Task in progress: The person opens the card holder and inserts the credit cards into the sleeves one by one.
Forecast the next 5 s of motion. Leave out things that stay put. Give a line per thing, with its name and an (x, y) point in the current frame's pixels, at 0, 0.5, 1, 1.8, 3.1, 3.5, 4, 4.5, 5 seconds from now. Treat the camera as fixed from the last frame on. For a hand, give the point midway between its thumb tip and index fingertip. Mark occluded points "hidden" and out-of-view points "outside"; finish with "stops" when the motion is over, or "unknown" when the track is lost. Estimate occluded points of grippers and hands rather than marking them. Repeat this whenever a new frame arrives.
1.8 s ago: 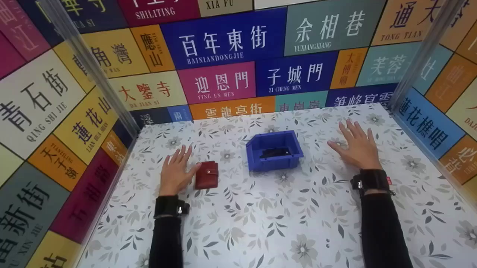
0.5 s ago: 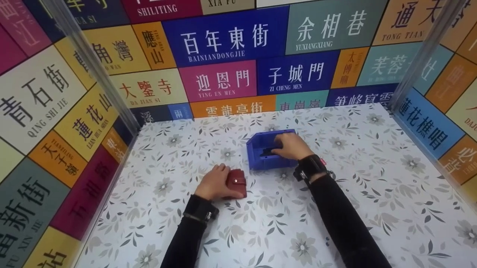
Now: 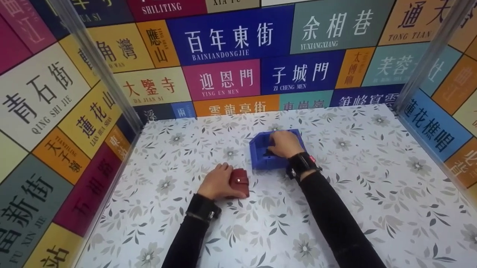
red card holder: (238, 182) (235, 183) (235, 182) (239, 183) (232, 183) (228, 184) (234, 183) stops
left hand: (244, 177) (244, 181) (245, 181) (244, 180) (223, 178) (215, 184) (221, 184) stops
right hand: (271, 143) (239, 175) (244, 175) (265, 178) (268, 180) (269, 180) (275, 180) (283, 143) (283, 146)

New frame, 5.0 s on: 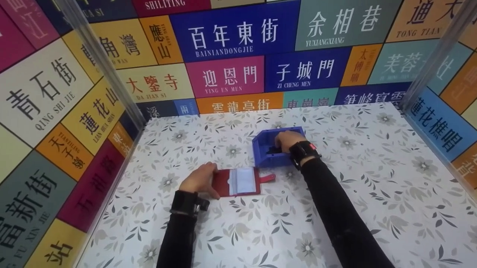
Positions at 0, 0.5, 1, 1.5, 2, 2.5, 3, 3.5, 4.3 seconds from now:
black credit card: (274, 150) (273, 150) (272, 150) (269, 147) (281, 133) (290, 137) (291, 137) (287, 139) (246, 157)
left hand: (224, 183) (223, 183) (223, 183) (223, 183) (223, 183) (224, 183) (223, 183) (223, 184) (249, 152)
right hand: (287, 145) (285, 146) (285, 147) (281, 148) (282, 125) (294, 124) (298, 122) (294, 124) (254, 143)

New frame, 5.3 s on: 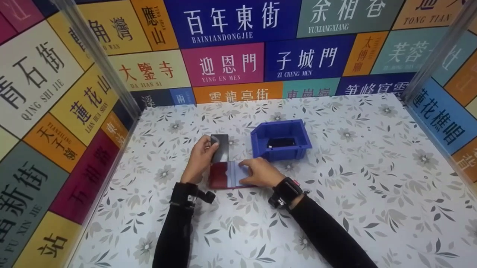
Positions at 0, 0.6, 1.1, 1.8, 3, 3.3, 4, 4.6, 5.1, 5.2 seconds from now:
red card holder: (230, 175) (231, 175) (232, 174) (232, 176) (236, 177) (237, 177) (239, 178) (234, 183) stops
black credit card: (220, 147) (220, 153) (222, 153) (223, 158) (224, 166) (225, 168) (228, 171) (236, 173) stops
left hand: (223, 141) (225, 145) (220, 147) (226, 157) (228, 159) (228, 162) (232, 165) (239, 167) stops

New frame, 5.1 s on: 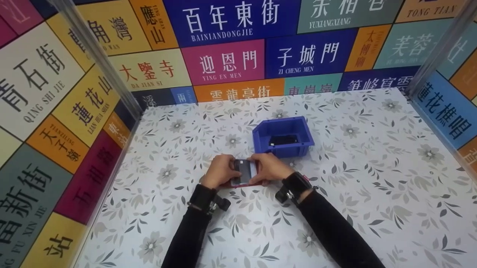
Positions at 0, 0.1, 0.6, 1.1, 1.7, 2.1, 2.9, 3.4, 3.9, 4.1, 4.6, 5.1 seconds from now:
red card holder: (238, 182) (240, 183) (242, 177) (235, 173) (235, 176) (234, 174) (233, 174) (234, 174) (238, 172) stops
black credit card: (241, 171) (242, 171) (247, 170) (247, 171) (238, 173) (240, 172) (239, 168) (223, 173) stops
left hand: (243, 167) (243, 167) (247, 165) (234, 170) (233, 171) (233, 170) (231, 167) (228, 169) stops
right hand: (252, 169) (252, 169) (252, 168) (252, 167) (251, 163) (252, 165) (247, 159) (234, 172) (247, 149) (274, 129) (284, 137) (286, 138)

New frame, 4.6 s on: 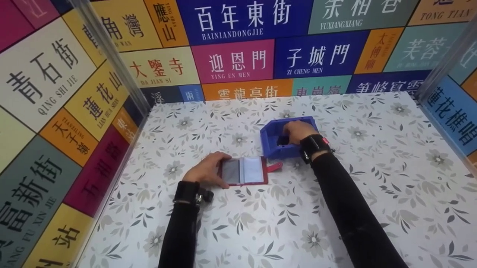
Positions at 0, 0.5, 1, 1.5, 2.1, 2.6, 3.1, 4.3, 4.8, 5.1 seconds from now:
black credit card: (283, 140) (283, 140) (283, 136) (288, 124) (293, 120) (293, 115) (294, 115) (262, 132) (245, 157) (247, 162)
right hand: (291, 137) (293, 139) (288, 129) (294, 112) (294, 108) (295, 108) (302, 102) (269, 124) (250, 150) (253, 154)

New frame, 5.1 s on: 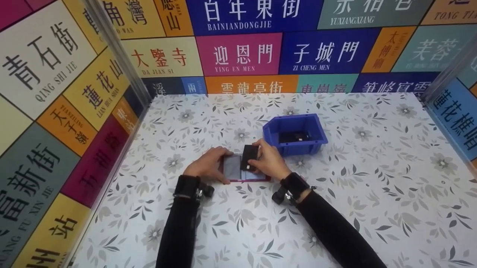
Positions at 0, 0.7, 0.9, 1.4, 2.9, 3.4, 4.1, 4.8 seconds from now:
black credit card: (249, 158) (249, 164) (248, 166) (245, 167) (233, 168) stops
right hand: (255, 150) (255, 158) (253, 161) (249, 161) (245, 166) (250, 167) (265, 168) (294, 131)

